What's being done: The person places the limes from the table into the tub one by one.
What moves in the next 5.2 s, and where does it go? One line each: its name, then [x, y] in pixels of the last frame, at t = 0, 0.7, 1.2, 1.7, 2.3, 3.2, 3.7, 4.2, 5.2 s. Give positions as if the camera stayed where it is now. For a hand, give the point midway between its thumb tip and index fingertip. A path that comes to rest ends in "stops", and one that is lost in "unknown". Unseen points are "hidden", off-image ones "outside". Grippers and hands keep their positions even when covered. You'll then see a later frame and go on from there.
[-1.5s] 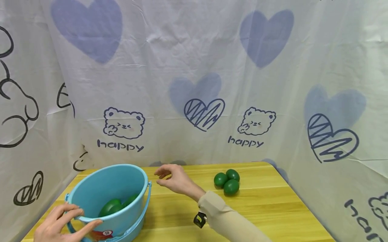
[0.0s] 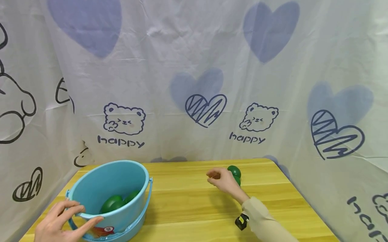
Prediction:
green lime: [232, 185] [232, 185] [230, 184] [232, 188] [238, 186] [226, 181] [210, 181] [197, 180] [173, 176]
right hand: [205, 174] [226, 172] [227, 174] [227, 181] [230, 183] [216, 180] [201, 179] [189, 178] [165, 176]

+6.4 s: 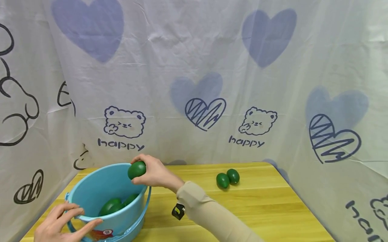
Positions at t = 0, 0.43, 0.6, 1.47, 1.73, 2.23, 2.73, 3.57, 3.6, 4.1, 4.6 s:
green lime: [137, 171] [132, 172] [131, 173] [121, 194] stops
right hand: [134, 170] [129, 172] [128, 173] [132, 166] [134, 168] [145, 169] [157, 171] [179, 173] [180, 174] [196, 172] [211, 170]

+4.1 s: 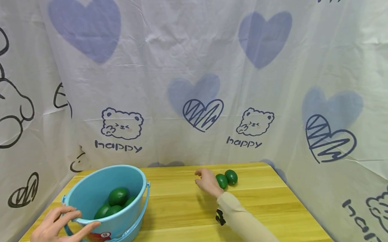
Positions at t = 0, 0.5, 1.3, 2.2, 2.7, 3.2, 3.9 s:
green lime: [222, 181] [219, 180] [216, 179] [214, 183] [213, 179] [201, 175] [184, 172]
right hand: [194, 173] [209, 171] [210, 175] [208, 180] [208, 179] [195, 174] [177, 171]

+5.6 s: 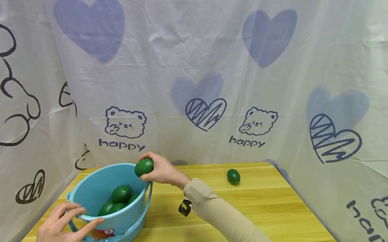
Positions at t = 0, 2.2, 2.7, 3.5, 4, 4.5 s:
green lime: [144, 167] [132, 186] stops
right hand: [142, 166] [170, 175] [185, 176] [202, 175] [213, 171] [222, 169]

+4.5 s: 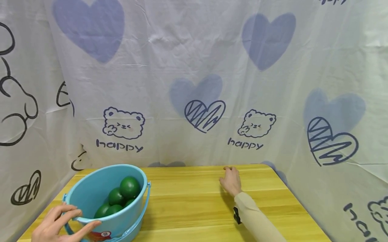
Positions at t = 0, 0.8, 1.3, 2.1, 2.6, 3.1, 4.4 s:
green lime: [231, 177] [228, 176] [227, 176] [223, 172] [213, 170] [195, 172] [150, 167]
right hand: [220, 170] [224, 173] [222, 174] [217, 171] [206, 170] [188, 172] [146, 167]

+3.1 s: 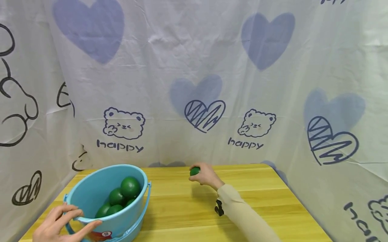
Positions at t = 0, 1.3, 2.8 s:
green lime: [195, 171] [150, 167] [126, 168]
right hand: [188, 172] [147, 166] [125, 166]

